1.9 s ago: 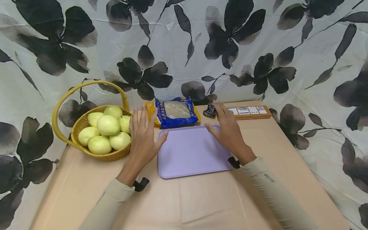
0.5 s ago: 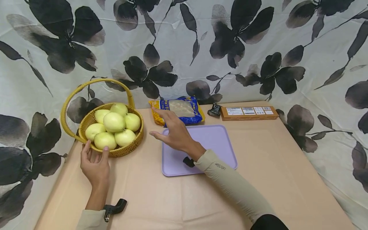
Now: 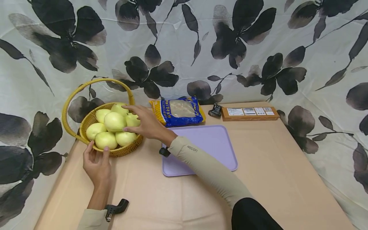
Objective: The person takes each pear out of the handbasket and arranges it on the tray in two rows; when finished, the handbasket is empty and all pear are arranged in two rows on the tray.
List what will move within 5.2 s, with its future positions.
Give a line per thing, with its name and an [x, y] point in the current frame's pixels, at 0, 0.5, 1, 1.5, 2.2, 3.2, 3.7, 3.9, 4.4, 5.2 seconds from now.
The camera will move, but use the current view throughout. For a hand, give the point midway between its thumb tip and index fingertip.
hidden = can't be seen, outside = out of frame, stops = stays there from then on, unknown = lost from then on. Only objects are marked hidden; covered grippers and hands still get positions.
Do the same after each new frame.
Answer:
pale green pear: [114, 121] [114, 121] [114, 121] [134, 119] [169, 129] stops
right hand: [120, 118] [108, 121] [108, 121] [130, 119] [165, 129] [167, 130] [169, 127] [163, 124] [134, 117] [124, 113]

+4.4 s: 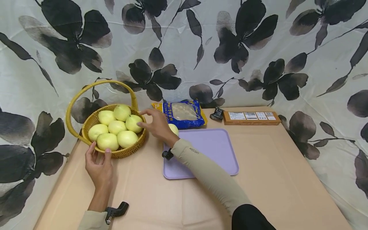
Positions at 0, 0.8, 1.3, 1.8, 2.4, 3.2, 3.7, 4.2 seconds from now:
pale green pear: [134, 123] [133, 124] [132, 121] [140, 118] [165, 118] [187, 129] [187, 132] [188, 132]
right hand: [136, 119] [127, 115] [127, 111] [138, 106] [165, 107] [188, 119] [188, 123] [185, 123]

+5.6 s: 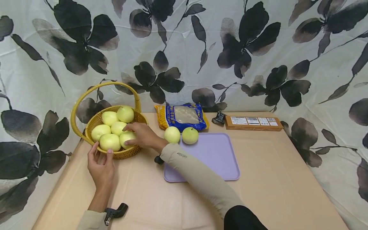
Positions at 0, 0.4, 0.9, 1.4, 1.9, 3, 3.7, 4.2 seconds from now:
pale green pear: [128, 139] [127, 139] [128, 133] [140, 123] [167, 121] [208, 130] [206, 135] [206, 135]
right hand: [121, 137] [121, 139] [121, 131] [135, 120] [163, 119] [208, 127] [205, 134] [200, 127]

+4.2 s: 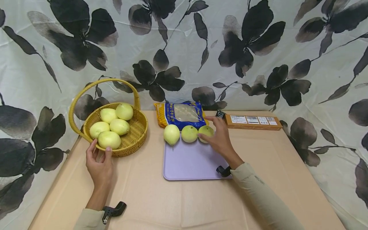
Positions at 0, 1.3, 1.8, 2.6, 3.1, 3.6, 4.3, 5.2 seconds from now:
pale green pear: [109, 140] [109, 140] [108, 139] [109, 138] [111, 132] [131, 123] [168, 122] [218, 120]
right hand: [200, 126] [109, 137] [101, 137] [104, 135] [107, 129] [127, 121] [166, 120] [220, 116]

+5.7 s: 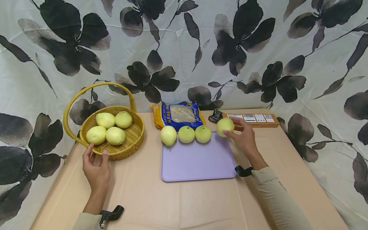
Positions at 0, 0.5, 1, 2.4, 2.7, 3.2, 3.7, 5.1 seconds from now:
pale green pear: [225, 127] [220, 133] stops
pale green pear: [116, 136] [116, 136] [116, 136] [116, 136] [113, 137] [113, 136] [112, 138] [161, 148]
right hand: [226, 125] [222, 131] [214, 122] [117, 125] [107, 131] [106, 135] [107, 139] [161, 145]

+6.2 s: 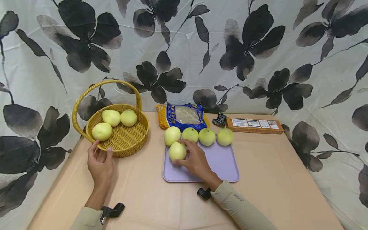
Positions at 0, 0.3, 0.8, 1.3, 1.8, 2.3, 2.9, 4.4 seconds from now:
right hand: [174, 152] [172, 153] [178, 152] [175, 154] [179, 153] [178, 155] [159, 141] [121, 116]

